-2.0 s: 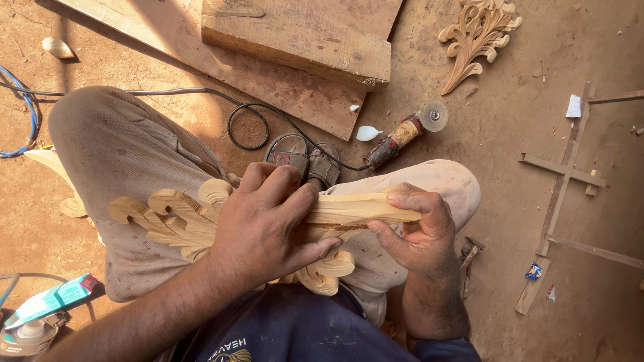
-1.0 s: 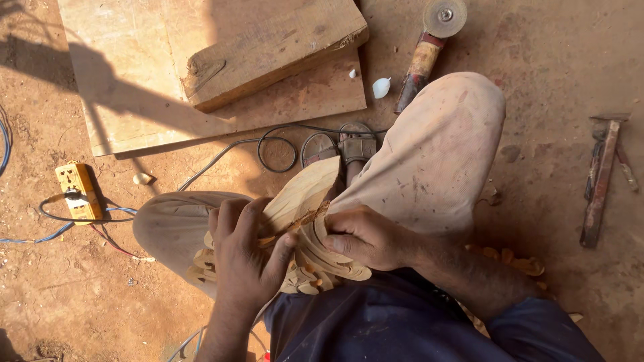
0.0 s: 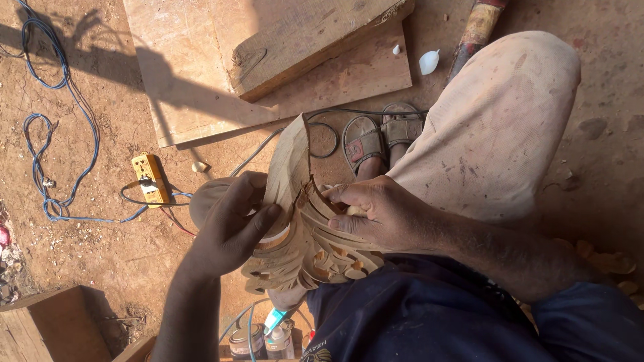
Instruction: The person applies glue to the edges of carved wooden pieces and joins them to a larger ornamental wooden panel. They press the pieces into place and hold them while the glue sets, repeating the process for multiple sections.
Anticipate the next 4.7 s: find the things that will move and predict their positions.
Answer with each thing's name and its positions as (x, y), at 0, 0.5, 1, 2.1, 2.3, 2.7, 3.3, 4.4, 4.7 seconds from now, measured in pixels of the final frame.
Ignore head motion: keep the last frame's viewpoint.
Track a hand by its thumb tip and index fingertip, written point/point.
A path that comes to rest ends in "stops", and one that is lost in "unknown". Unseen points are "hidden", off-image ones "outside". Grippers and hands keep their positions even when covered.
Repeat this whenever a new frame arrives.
carved wooden leaf ornament: (300, 233) (300, 237) (297, 238) (300, 236) (303, 240) (302, 243) (300, 245) (281, 274) (285, 271)
left hand: (275, 209)/(277, 191) (284, 205)/(285, 198) (270, 214)/(278, 196) (281, 213)/(279, 207) (286, 218)/(288, 204) (285, 220)/(288, 213) (282, 229)/(281, 204) (269, 255)/(279, 227) (275, 253)/(282, 232)
right hand: (331, 226)/(319, 207) (323, 219)/(320, 210) (316, 227)/(312, 214) (322, 224)/(318, 212) (323, 227)/(317, 215) (317, 231)/(322, 222) (315, 231)/(322, 222) (317, 239)/(330, 231) (318, 240)/(327, 228)

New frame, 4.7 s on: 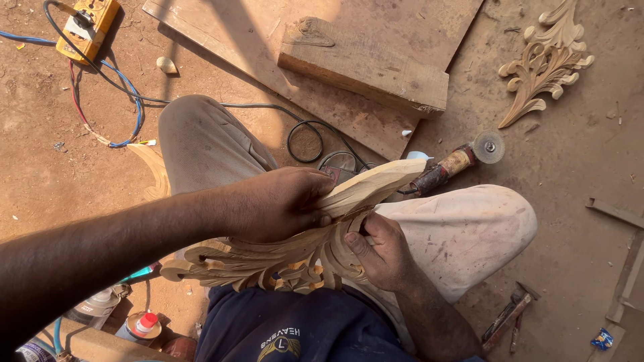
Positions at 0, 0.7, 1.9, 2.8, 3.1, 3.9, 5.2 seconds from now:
carved wooden leaf ornament: (294, 241) (295, 246) (310, 242) (315, 242) (321, 244) (309, 241) (295, 238)
left hand: (325, 224)/(330, 209) (329, 231)/(354, 183) (350, 253)/(334, 172) (339, 210)/(334, 192) (337, 237)/(333, 193) (356, 244)/(339, 180) (360, 242)/(343, 195)
right hand: (349, 237)/(343, 231) (346, 236)/(339, 228) (339, 223)/(336, 228) (344, 229)/(347, 235) (348, 229)/(347, 230) (355, 237)/(339, 212) (368, 230)/(374, 196)

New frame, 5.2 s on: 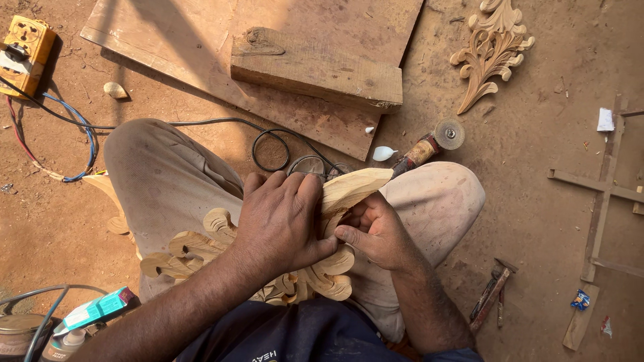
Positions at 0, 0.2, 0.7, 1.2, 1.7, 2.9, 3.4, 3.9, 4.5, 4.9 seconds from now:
carved wooden leaf ornament: (267, 246) (267, 246) (268, 246) (268, 247) (270, 247) (271, 246) (271, 248) (269, 247) (272, 242) (270, 226)
left hand: (331, 241)/(309, 198) (333, 244)/(309, 200) (334, 246)/(312, 206) (340, 258)/(314, 203) (342, 258)/(316, 200) (323, 260)/(297, 189) (317, 256)/(304, 194) (318, 259)/(303, 196) (311, 251)/(283, 188) (312, 237)/(289, 176)
right hand: (338, 228)/(339, 194) (339, 229)/(338, 193) (345, 235)/(339, 177) (347, 237)/(340, 188) (350, 236)/(341, 188) (356, 236)/(352, 188) (355, 235)/(350, 189) (352, 239)/(340, 187) (401, 145)/(409, 148) (377, 158)/(400, 165)

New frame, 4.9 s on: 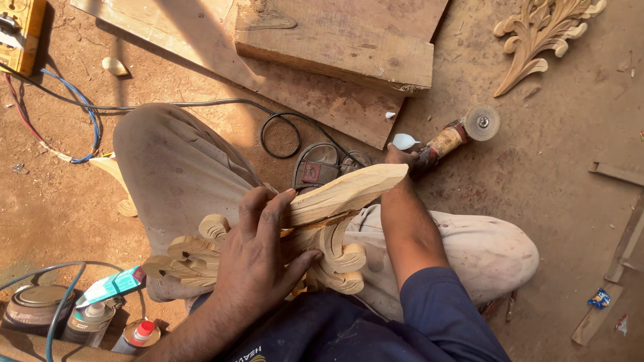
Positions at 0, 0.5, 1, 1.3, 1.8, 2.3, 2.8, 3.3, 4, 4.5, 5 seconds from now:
carved wooden leaf ornament: (267, 246) (267, 247) (278, 242) (289, 176) (291, 48) (284, 47) (281, 61) (282, 54) (283, 56) (294, 59) (299, 70)
small white glue bottle: (404, 141) (404, 141) (404, 141) (404, 141) (404, 141) (404, 141) (404, 141) (404, 141) (404, 141) (404, 141) (449, 157)
left hand: (314, 254)/(287, 190) (316, 253)/(291, 188) (324, 245)/(295, 182) (348, 171)/(334, 101) (350, 52)/(354, 17) (328, 74)/(345, 30) (329, 85)/(348, 42) (328, 90)/(345, 47) (336, 109)/(344, 60) (342, 115)/(352, 60) (340, 119)/(347, 70)
right hand: (389, 140)/(415, 147) (392, 140)/(417, 146) (382, 219)/(354, 204) (366, 182)/(365, 169) (340, 79)/(333, 91) (366, 87)/(380, 82) (356, 85)/(366, 64) (351, 104)/(366, 76) (380, 121)/(403, 107) (395, 185)/(403, 195) (425, 183)/(428, 199)

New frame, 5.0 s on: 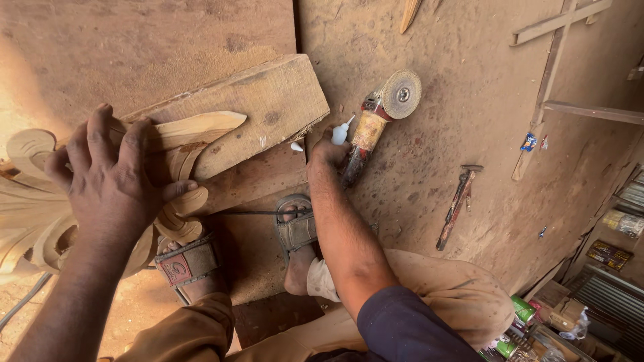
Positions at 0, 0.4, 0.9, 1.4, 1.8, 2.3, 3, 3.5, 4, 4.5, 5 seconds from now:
carved wooden leaf ornament: (75, 196) (42, 201) (16, 225) (23, 224) (23, 224) (25, 224) (27, 225) (26, 225) (25, 226) stops
small white glue bottle: (341, 133) (295, 157) (132, 191) (124, 182) (110, 183) (90, 187) (83, 184) (72, 185) (53, 191) (46, 195) (50, 196)
left hand: (192, 194)/(142, 124) (189, 198)/(127, 119) (179, 202)/(113, 131) (178, 200)/(114, 132) (181, 201)/(117, 135) (181, 203)/(118, 134) (184, 203)/(117, 136) (185, 203)/(119, 135) (186, 202)/(119, 137) (185, 205)/(117, 136) (185, 205)/(113, 133)
right hand: (329, 131)/(340, 140) (296, 148)/(319, 135) (241, 169)/(215, 138) (241, 155)/(216, 132) (240, 150)/(206, 132) (231, 146)/(194, 135) (225, 140)/(188, 135) (219, 140)/(185, 136) (209, 146)/(179, 142) (207, 147)/(173, 144) (208, 149)/(171, 147)

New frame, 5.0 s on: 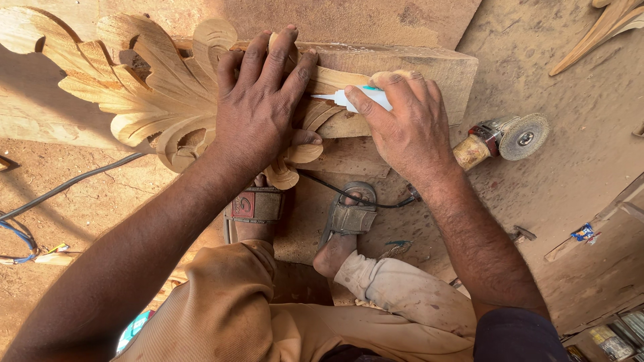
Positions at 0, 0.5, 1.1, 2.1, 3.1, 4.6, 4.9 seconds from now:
carved wooden leaf ornament: (188, 90) (187, 88) (188, 88) (188, 86) (182, 85) (208, 77) (208, 74)
small white glue bottle: (361, 99) (355, 97) (360, 99) (394, 113) (391, 116) (417, 148) (416, 151)
left hand: (313, 148)/(311, 51) (314, 148)/(311, 49) (314, 148)/(312, 48) (315, 139)/(322, 55) (318, 126)/(331, 59) (315, 116)/(334, 54) (316, 115)/(334, 54)
right hand: (370, 111)/(347, 92) (363, 108)/(341, 88) (366, 109)/(345, 90) (397, 125)/(381, 103) (391, 131)/(381, 104) (408, 147)/(427, 147) (406, 151)/(426, 153)

